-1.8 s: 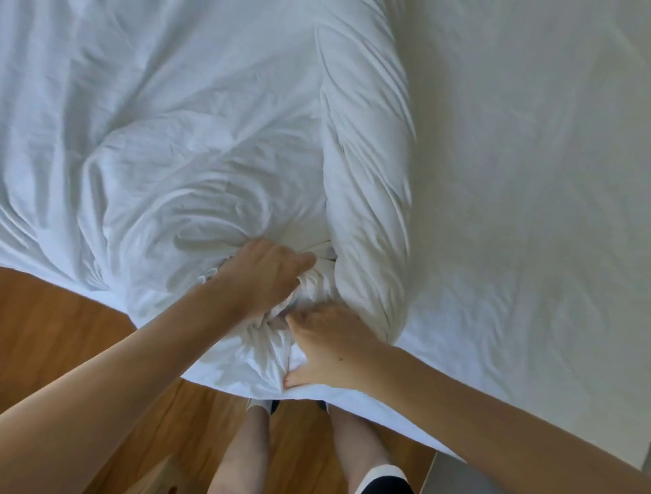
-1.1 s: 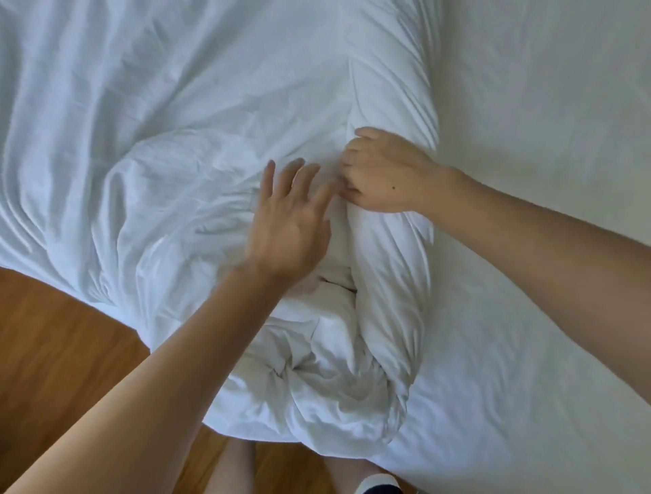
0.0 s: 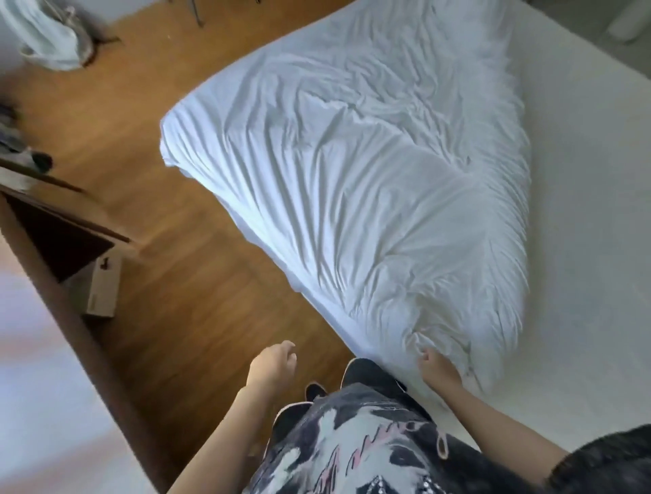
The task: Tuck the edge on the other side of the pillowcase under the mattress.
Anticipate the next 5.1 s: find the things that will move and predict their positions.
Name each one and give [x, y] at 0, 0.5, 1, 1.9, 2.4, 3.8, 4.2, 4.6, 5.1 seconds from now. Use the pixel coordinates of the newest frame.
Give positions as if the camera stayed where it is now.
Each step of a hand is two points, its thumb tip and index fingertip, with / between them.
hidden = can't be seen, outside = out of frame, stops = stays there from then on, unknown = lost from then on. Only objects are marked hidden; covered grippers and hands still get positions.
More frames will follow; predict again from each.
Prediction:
left hand: [292, 353]/[293, 346] [198, 264]/[201, 265] [98, 164]/[107, 169] outside outside outside outside outside outside
right hand: [417, 356]/[419, 351] [312, 248]/[310, 252] [207, 143]/[205, 145] [140, 0]/[136, 3] outside outside outside outside outside

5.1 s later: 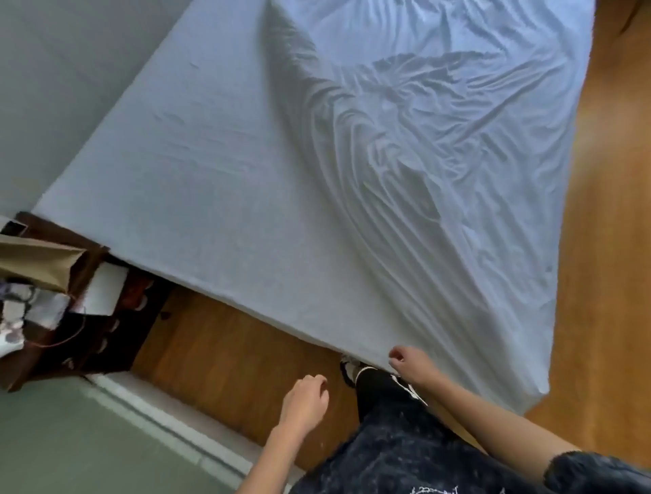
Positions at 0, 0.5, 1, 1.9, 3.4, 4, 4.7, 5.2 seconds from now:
white duvet: [448, 143] [448, 143] [416, 173] [393, 207] [353, 220] [334, 219] [312, 224] [297, 224]
left hand: [327, 385]/[326, 375] [338, 225]/[345, 219] [400, 165]/[403, 161] [322, 190]/[310, 199] [245, 218]/[233, 226] [232, 229]/[218, 228] [215, 233]/[211, 229] [166, 238]/[152, 237]
right hand: [392, 361]/[390, 362] [384, 208]/[388, 198] [395, 180]/[416, 187] [349, 197]/[357, 194] [322, 266]/[329, 259] [275, 237]/[287, 239] [252, 220]/[262, 215] [237, 236]/[246, 227]

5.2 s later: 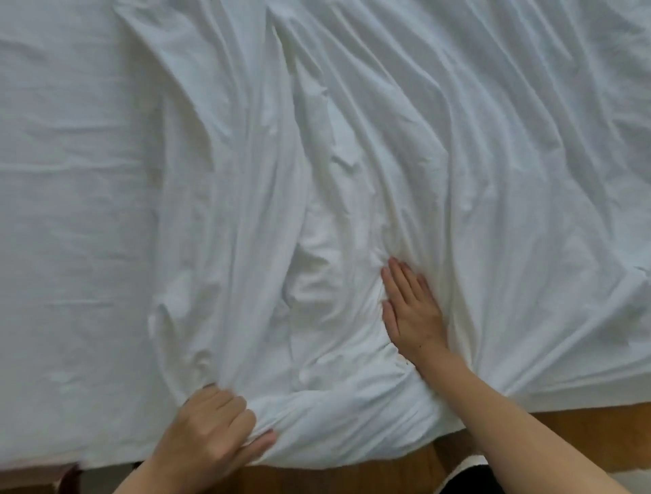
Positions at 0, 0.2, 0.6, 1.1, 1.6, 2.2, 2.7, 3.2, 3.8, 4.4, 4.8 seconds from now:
white duvet: [392, 204] [378, 207] [394, 215] [377, 236] [357, 235] [294, 236] [274, 241] [254, 249] [265, 247] [316, 230] [308, 225]
left hand: [281, 413]/[238, 430] [273, 396]/[247, 403] [374, 453]/[339, 424] [265, 435]/[263, 446] [233, 370]/[229, 327] [78, 355]/[64, 386] [197, 369]/[209, 319] [151, 345]/[152, 371] [116, 417]/[134, 382] [275, 255]/[243, 260] [218, 255]/[203, 253]
right hand: [387, 295]/[387, 266] [389, 296]/[389, 265] [389, 298]/[390, 266] [392, 293]/[397, 263] [326, 334]/[353, 345] [344, 306]/[356, 327] [221, 415]/[243, 385] [255, 431]/[285, 438] [188, 422]/[212, 421] [371, 304]/[385, 273] [385, 304]/[412, 278]

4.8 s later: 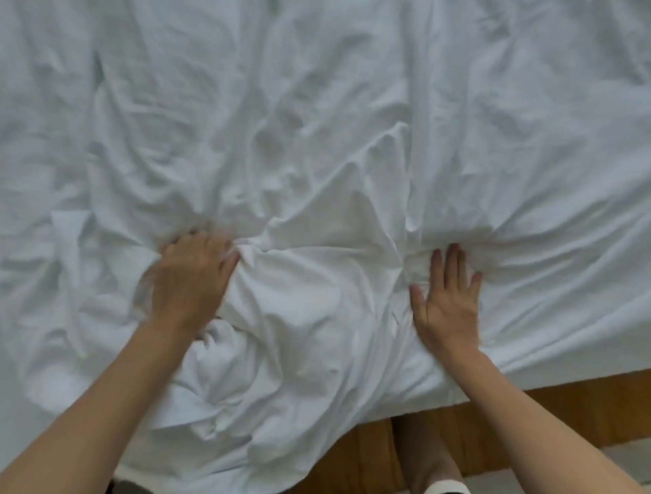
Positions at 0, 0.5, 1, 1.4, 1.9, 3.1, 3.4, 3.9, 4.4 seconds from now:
white duvet: [325, 204] [259, 248] [200, 265] [135, 260] [182, 219] outside [73, 212] [65, 245] [70, 292]
left hand: [235, 243]/[218, 244] [197, 383]/[194, 366] [55, 468]/outside [98, 377]/[80, 356] [100, 335]/[97, 343] outside outside outside outside
right hand: [414, 281]/[440, 251] [242, 388]/[239, 382] [253, 384]/[279, 392] [140, 348]/[137, 329] [169, 270]/[179, 295] outside [15, 310]/[14, 281] [41, 405]/[92, 379] [37, 392]/[92, 380]

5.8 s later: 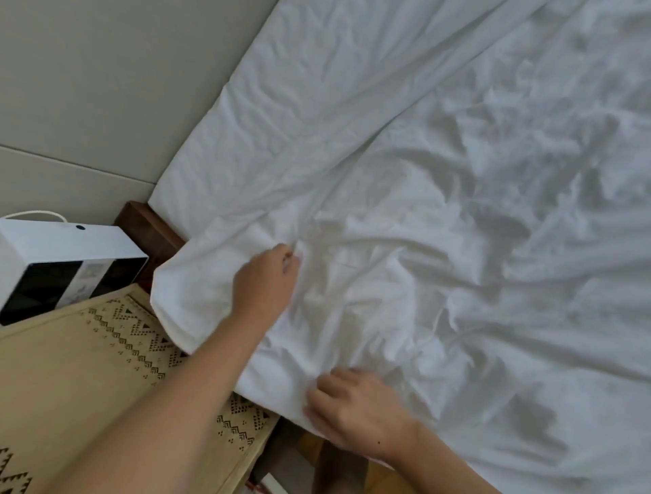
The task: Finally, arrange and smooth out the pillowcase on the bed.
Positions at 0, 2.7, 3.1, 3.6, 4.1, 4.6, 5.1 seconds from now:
white duvet: [458, 255] [529, 227] [564, 272] [615, 336] outside [590, 362] [521, 309]
left hand: [296, 254]/[292, 256] [256, 144]/[253, 135] [398, 283]/[392, 248] outside outside [394, 308]/[378, 258] [313, 233]/[284, 231]
right hand: [309, 398]/[324, 405] [287, 259]/[297, 228] [551, 416]/[569, 392] outside outside [538, 457]/[571, 427] [331, 330]/[349, 280]

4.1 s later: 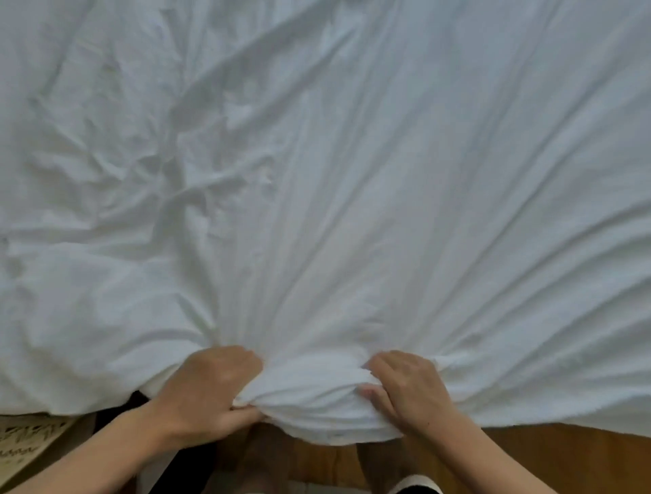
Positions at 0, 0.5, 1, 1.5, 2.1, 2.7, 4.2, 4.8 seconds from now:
white duvet: [325, 214] [291, 215] [235, 208] [229, 197] [455, 212] outside outside outside
left hand: [275, 394]/[256, 381] [140, 262]/[106, 233] [31, 242]/[6, 257] [85, 191]/[64, 164] [305, 220]/[275, 198] [631, 261]/[606, 223] outside outside
right hand: [357, 367]/[366, 368] [281, 296]/[287, 261] [55, 303]/[72, 259] [111, 388]/[101, 359] [484, 242]/[499, 217] outside outside outside

